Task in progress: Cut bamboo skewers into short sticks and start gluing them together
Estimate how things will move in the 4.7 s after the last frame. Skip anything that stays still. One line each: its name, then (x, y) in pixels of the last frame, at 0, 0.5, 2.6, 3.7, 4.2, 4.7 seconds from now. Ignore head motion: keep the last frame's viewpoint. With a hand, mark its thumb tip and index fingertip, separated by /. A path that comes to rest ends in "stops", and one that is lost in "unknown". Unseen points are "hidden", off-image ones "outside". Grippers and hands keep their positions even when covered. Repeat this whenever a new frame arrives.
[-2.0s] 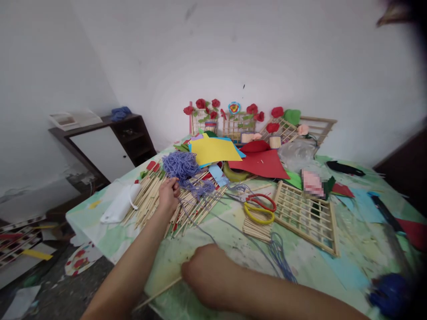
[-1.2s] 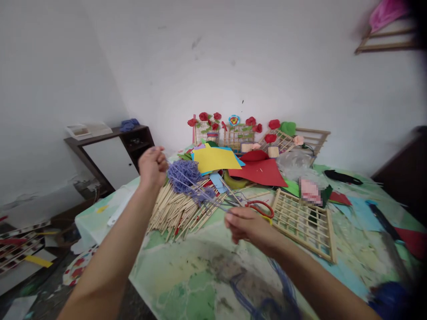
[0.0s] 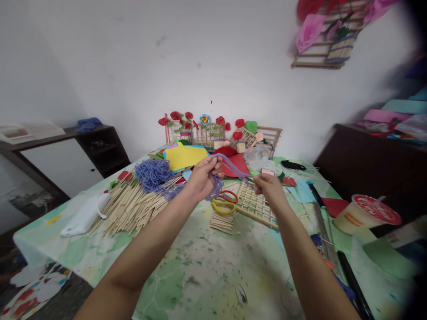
long strand of purple yarn: (223, 169) (232, 188) (251, 215) hidden hidden hidden
left hand: (220, 158)/(222, 160) (226, 181)/(231, 181) (247, 214)/(253, 189) unknown
right hand: (254, 172)/(257, 181) (231, 189)/(231, 199) (255, 187)/(240, 179) unknown

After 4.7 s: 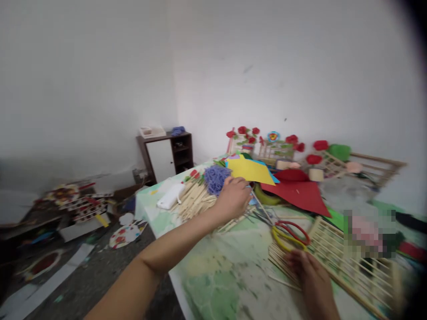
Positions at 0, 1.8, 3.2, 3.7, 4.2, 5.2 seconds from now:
small scrap of purple yarn: hidden hidden (279, 235) (268, 240) (271, 235) outside
left hand: (253, 197)/(253, 196) (268, 207)/(270, 206) (286, 237)/(287, 239) (270, 238)/(269, 238) (273, 232)/(272, 235) (257, 217)/(258, 222)
right hand: (299, 254)/(294, 255) (294, 251)/(292, 258) (298, 261)/(295, 251) (293, 269)/(284, 261) (272, 236)/(268, 237) outside/(404, 242)

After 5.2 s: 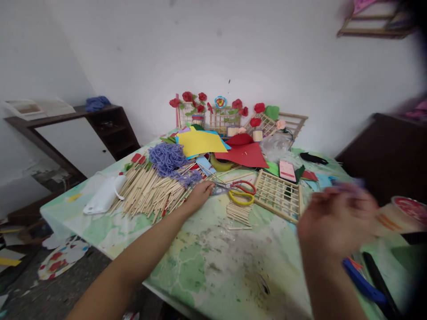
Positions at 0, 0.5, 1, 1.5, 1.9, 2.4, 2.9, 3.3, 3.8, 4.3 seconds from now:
small scrap of purple yarn: (348, 188) (145, 247) (145, 247) (136, 259) hidden hidden hidden hidden hidden hidden
red and yellow scissors: (237, 191) (237, 191) (237, 191) (237, 191) (237, 191) (237, 191) (237, 191) (235, 195) (253, 180) (247, 191)
clear plastic piece: hidden hidden hidden hidden (223, 229) (223, 229) (223, 229) (223, 229) (228, 301) (242, 308)
left hand: (213, 186)/(215, 191) (208, 182)/(210, 179) (210, 176)/(213, 172) (223, 185)/(227, 185) (220, 186)/(221, 183) (214, 191)/(215, 193) (163, 160)/(164, 158) (168, 164)/(166, 158) (243, 224)/(236, 225) outside/(269, 304)
right hand: (339, 195)/(310, 175) (239, 207)/(235, 196) (225, 209)/(225, 198) (137, 297)/(139, 294) (184, 304)/(168, 290) (247, 203)/(246, 189) (244, 201)/(245, 193) (246, 199)/(247, 198) (257, 189)/(261, 191) (251, 201)/(255, 200)

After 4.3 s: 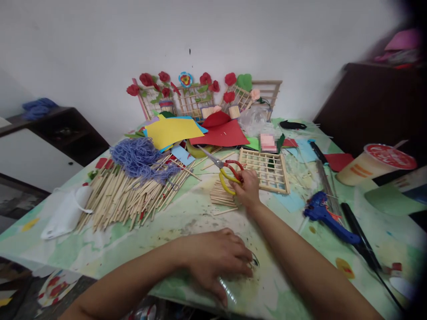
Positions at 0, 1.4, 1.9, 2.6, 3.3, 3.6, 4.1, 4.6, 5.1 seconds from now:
red and yellow scissors: (227, 172) (204, 165) stops
bunch of short bamboo sticks: (223, 196) (223, 196) (219, 194) (220, 197) (243, 205) (246, 208) (253, 210) (253, 206) (250, 206)
clear plastic piece: (229, 289) (228, 224) (232, 228) stops
left hand: (233, 300)/(255, 277) (225, 212)/(227, 214) (225, 208)/(229, 208) (196, 176)/(194, 175) (200, 178)/(199, 178) (211, 183)/(212, 187) (225, 185)/(224, 181) (229, 187)/(231, 187) (234, 194)/(234, 195)
right hand: (232, 180)/(236, 179) (208, 164)/(210, 158) (213, 195)/(218, 182) (220, 194)/(221, 193) (245, 215)/(248, 189) (244, 220)/(244, 192) (261, 199)/(259, 197) (253, 219)/(258, 209) (255, 209)/(257, 207)

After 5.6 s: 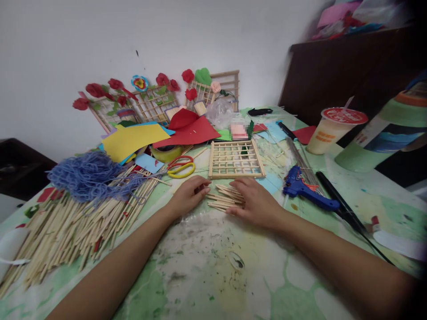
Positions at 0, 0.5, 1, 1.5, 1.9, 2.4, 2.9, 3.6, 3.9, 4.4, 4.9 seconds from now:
blue hot glue gun: (302, 188) (302, 188) (302, 188) (302, 188) (302, 188) (300, 186) (297, 185) (260, 176) (261, 180) (263, 183) (264, 181)
left hand: (210, 189)/(212, 185) (215, 197)/(219, 196) (212, 192)/(215, 192) (211, 190)/(212, 190) (215, 190)/(216, 189) (217, 193)/(217, 198) (215, 192)/(214, 198) (216, 193)/(216, 197) (218, 190)/(219, 193) (218, 189)/(219, 189) (193, 198)/(196, 197)
right hand: (227, 210)/(229, 191) (232, 200)/(231, 196) (237, 194)/(238, 200) (241, 185)/(242, 185) (241, 189)/(242, 191) (270, 182)/(276, 180) (310, 196)/(309, 192) (265, 175)/(254, 181) (262, 180)/(253, 185) (261, 189)/(252, 190) (260, 187)/(253, 190)

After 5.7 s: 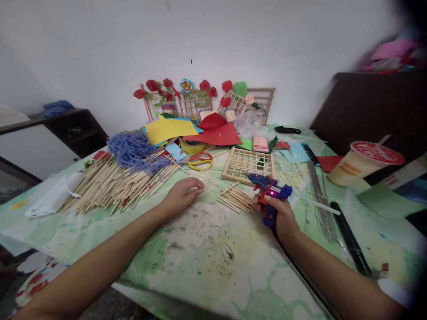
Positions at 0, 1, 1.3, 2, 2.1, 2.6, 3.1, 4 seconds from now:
clear plastic piece: (202, 187) (203, 184) (200, 184) (208, 184) (208, 186) (209, 202) (204, 196) hidden
left hand: (203, 190)/(204, 192) (202, 192)/(201, 193) (197, 186)/(196, 186) (206, 200)/(200, 197) (210, 204)/(203, 199) (212, 211)/(209, 210) (204, 201)/(206, 200) (232, 204)/(228, 208)

